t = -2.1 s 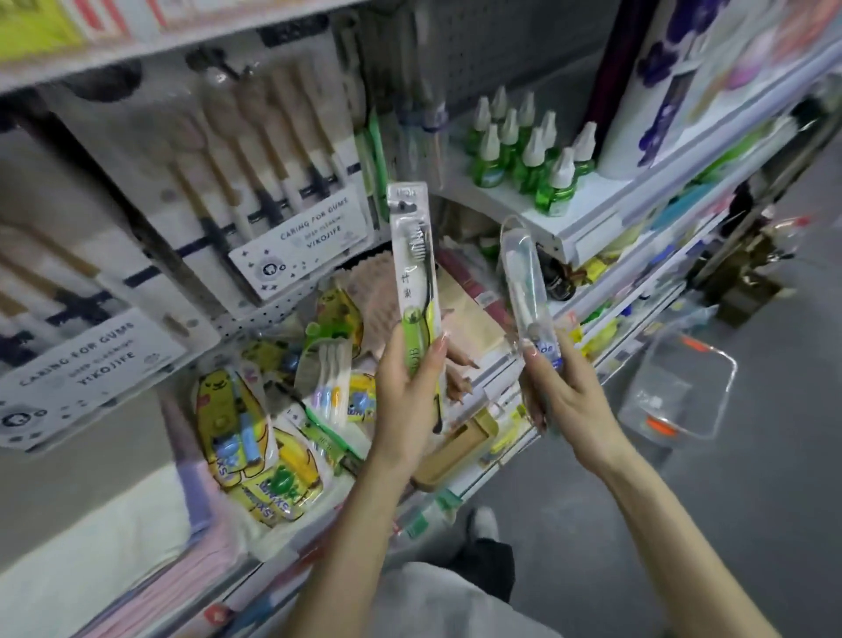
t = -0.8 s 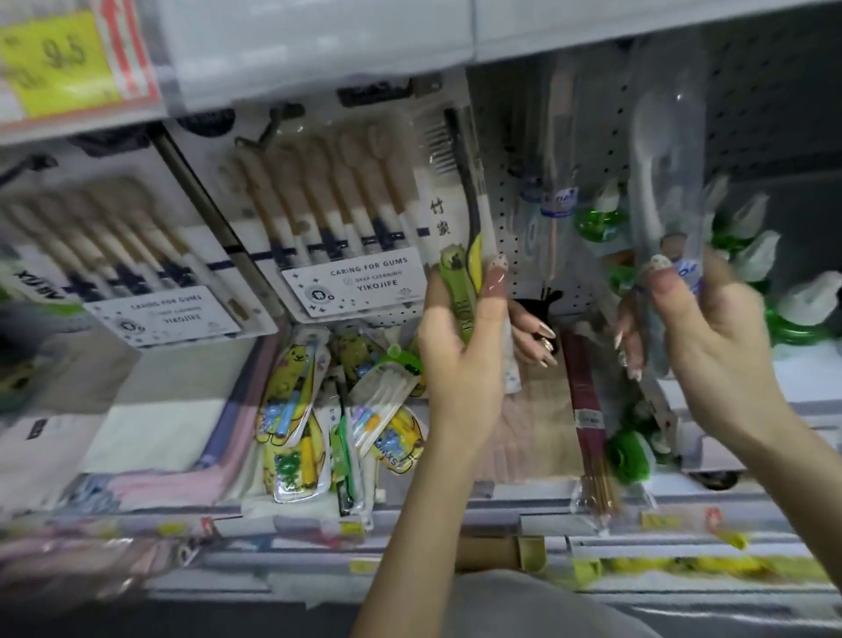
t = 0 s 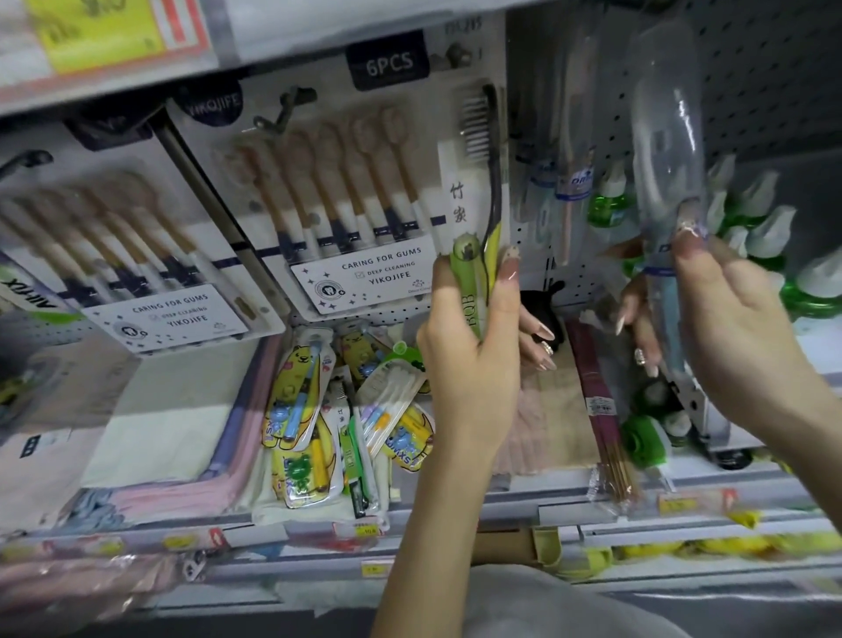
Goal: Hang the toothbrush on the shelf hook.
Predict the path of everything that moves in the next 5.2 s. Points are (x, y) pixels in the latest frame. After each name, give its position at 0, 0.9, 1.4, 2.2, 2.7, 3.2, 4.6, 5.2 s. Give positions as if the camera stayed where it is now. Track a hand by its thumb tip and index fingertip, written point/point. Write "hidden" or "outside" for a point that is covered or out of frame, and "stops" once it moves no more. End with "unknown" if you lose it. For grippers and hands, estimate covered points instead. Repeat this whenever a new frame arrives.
yellow-and-black toothbrush pack: (476, 210) (474, 184) (467, 192) stops
blue toothbrush in clear tube: (668, 210) (640, 189) (588, 161) (580, 187) stops
green-and-black toothbrush pack: (355, 447) (355, 447) (355, 447) (355, 447) (355, 447) (362, 444) (386, 430) (529, 275)
left hand: (499, 266)/(499, 263) (506, 199)/(519, 218) (465, 325)/(488, 340) (293, 443)/(323, 438) (255, 461)/(286, 458) (246, 454)/(276, 454) (376, 442)/(378, 429) (527, 335)/(525, 299)
right hand: (688, 221)/(628, 268) (632, 292)/(603, 320) (583, 231)/(543, 255) (476, 369)/(459, 390) (391, 430)/(390, 453) (340, 468)/(368, 461) (374, 508)/(376, 505) (496, 411)/(485, 380)

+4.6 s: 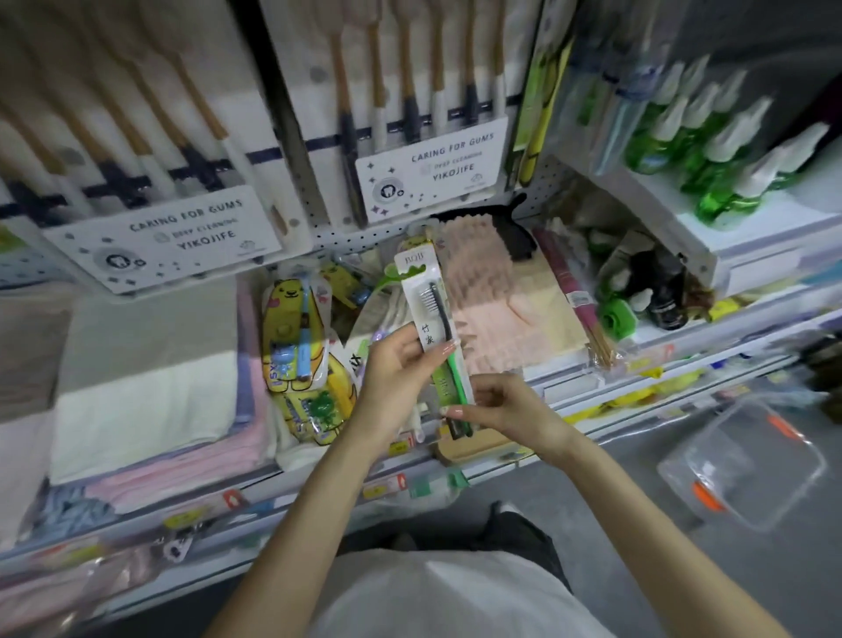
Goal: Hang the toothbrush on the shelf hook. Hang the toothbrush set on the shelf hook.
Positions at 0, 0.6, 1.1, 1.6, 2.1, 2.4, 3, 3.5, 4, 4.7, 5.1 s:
green-and-black toothbrush pack: (437, 339) (626, 150) (605, 93) (602, 96) (610, 90) (601, 89) (578, 83) (543, 70) (528, 116) stops
left hand: (452, 345)/(459, 330) (654, 201)/(667, 162) (643, 151)/(654, 113) (641, 161)/(636, 120) (644, 166)/(645, 127) (621, 167)/(633, 126) (595, 148)/(605, 122) (552, 129)/(562, 102) (449, 310)/(438, 299) (314, 403)/(305, 391) (313, 388)/(311, 373)
right hand: (446, 411)/(445, 409) (588, 288)/(575, 262) (602, 233)/(588, 212) (588, 234)/(584, 216) (587, 238)/(591, 217) (585, 234)/(588, 214) (563, 211)/(567, 196) (535, 179)/(530, 175) (514, 295)/(508, 299) (417, 351)/(413, 359) (393, 354)/(398, 368)

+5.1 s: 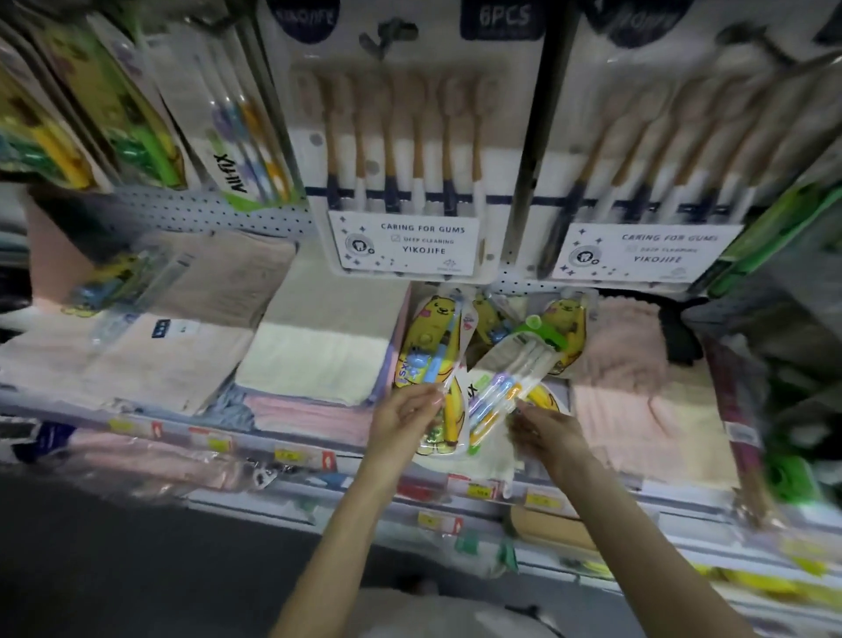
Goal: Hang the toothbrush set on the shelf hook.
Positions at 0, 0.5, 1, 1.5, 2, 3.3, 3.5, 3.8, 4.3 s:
All-fix three-toothbrush set: (507, 379) (501, 371) (507, 366) (533, 385) (448, 387) (313, 399) (328, 402) (357, 412) (345, 476)
blue children's toothbrush in bear pack: (434, 339) (434, 339) (434, 339) (434, 339) (434, 339) (451, 356) (483, 369) (493, 396) (432, 449)
left hand: (440, 400)/(442, 387) (424, 403)/(430, 393) (416, 396)/(424, 389) (455, 409)/(457, 396) (444, 438)/(440, 416) (312, 453)/(318, 428) (329, 461)/(330, 438) (368, 472)/(368, 451) (360, 557)/(361, 548)
right hand: (513, 402)/(512, 417) (491, 390)/(508, 407) (481, 387)/(498, 385) (528, 402)/(528, 391) (446, 416)/(447, 395) (443, 366)/(471, 358) (473, 386)/(499, 377) (488, 413)/(503, 396) (439, 490)/(438, 453)

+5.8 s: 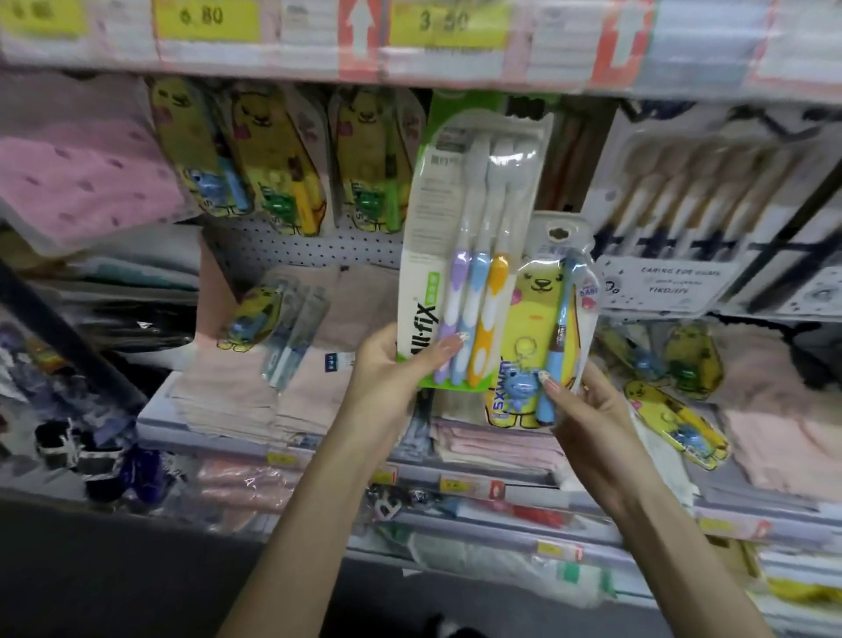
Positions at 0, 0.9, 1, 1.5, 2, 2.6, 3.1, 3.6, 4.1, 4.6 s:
All-fix three-toothbrush set: (471, 243) (466, 225) (465, 228) (458, 200) (464, 193) stops
blue children's toothbrush in bear pack: (542, 322) (558, 311) (564, 312) (567, 329) (534, 359) (242, 298) (136, 193) (150, 188) (188, 178) (212, 178)
left hand: (461, 344)/(457, 336) (484, 326)/(476, 318) (488, 331)/(484, 320) (458, 275)/(461, 266) (445, 278)/(468, 308) (197, 309)/(218, 303) (73, 215)/(90, 211) (94, 202)/(98, 187) (139, 180)/(148, 177) (175, 194)/(185, 199)
right hand: (540, 376)/(534, 343) (566, 364)/(552, 333) (570, 366)/(557, 333) (575, 385)/(560, 352) (550, 417)/(532, 376) (245, 356)/(257, 322) (119, 259)/(137, 239) (124, 244)/(144, 224) (198, 244)/(213, 252) (228, 247)/(234, 250)

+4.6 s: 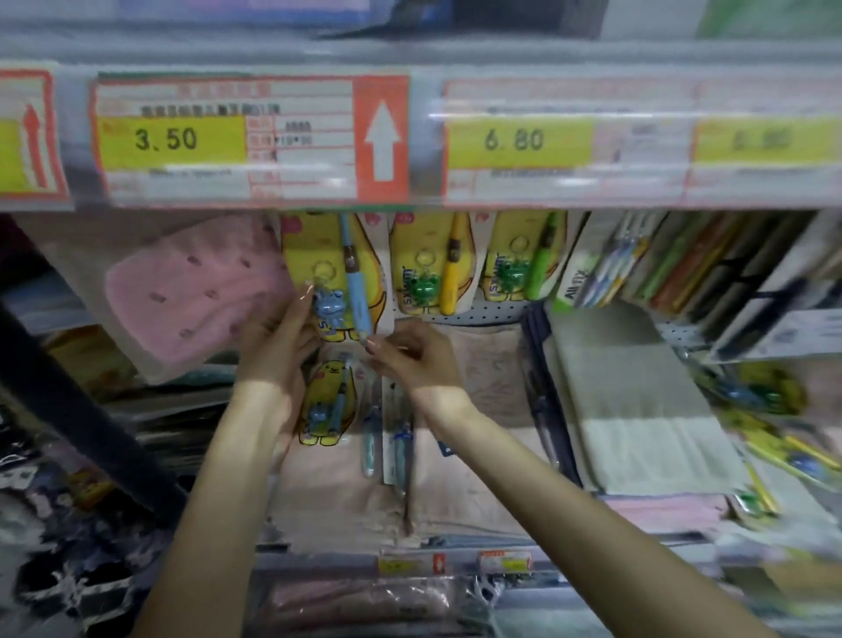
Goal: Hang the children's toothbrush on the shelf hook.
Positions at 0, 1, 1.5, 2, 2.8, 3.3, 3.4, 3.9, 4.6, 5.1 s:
yellow children's toothbrush pack with green charm: hidden (784, 470) (784, 470) (780, 465) (786, 454) (806, 476) (808, 480) (794, 477) (771, 476) (775, 481)
yellow children's toothbrush pack with blue charm: (789, 450) (789, 450) (789, 450) (789, 450) (789, 450) (789, 450) (789, 450) (789, 450) (783, 460) (791, 471)
left hand: (307, 289)/(319, 292) (775, 428)/(772, 433) (827, 465)/(806, 460) (794, 460)/(729, 441) (804, 480)/(776, 454) outside/(814, 495) outside/(822, 497) (829, 512)/(783, 492) (805, 509)/(760, 495) (811, 514)/(767, 498)
right hand: (366, 341)/(381, 345) outside/(839, 464) outside (797, 463)/(782, 451) (814, 483)/(788, 441) (839, 506)/(808, 456) (840, 505)/(810, 460) outside (825, 463)/(820, 458) outside/(820, 479)

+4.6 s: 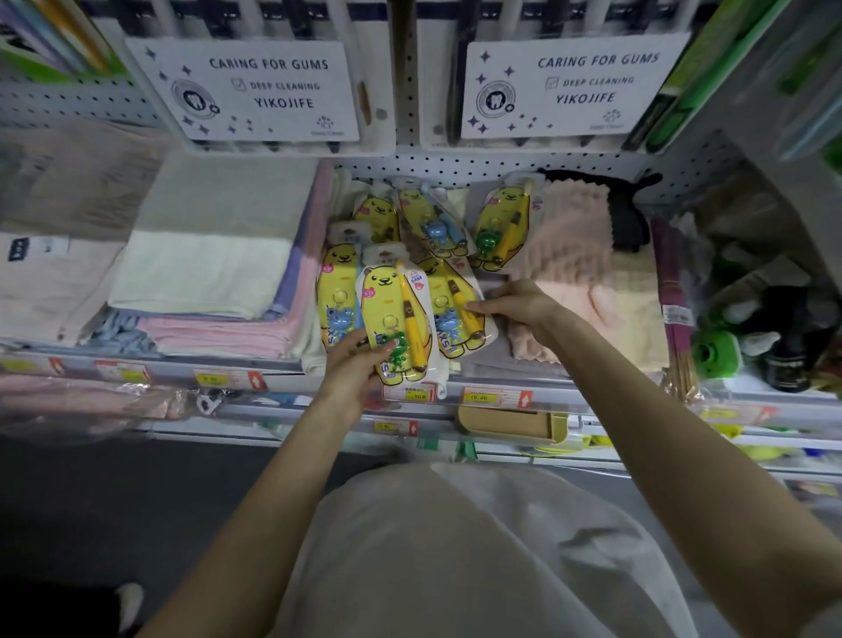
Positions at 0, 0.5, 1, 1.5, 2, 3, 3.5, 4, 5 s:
yellow children's toothbrush pack with green charm: (397, 316) (396, 320) (389, 331) (323, 347) (303, 387) outside outside outside outside
yellow children's toothbrush pack with blue charm: (455, 306) (461, 318) (463, 329) (398, 329) (387, 364) outside outside outside outside
left hand: (398, 347)/(381, 333) (396, 352)/(385, 336) (385, 371)/(386, 349) (332, 392)/(313, 352) (303, 448)/(289, 395) outside outside outside outside
right hand: (464, 307)/(476, 305) (466, 346)/(473, 327) (472, 376)/(475, 350) (400, 385)/(397, 348) (368, 439)/(376, 395) outside/(20, 405) outside outside outside

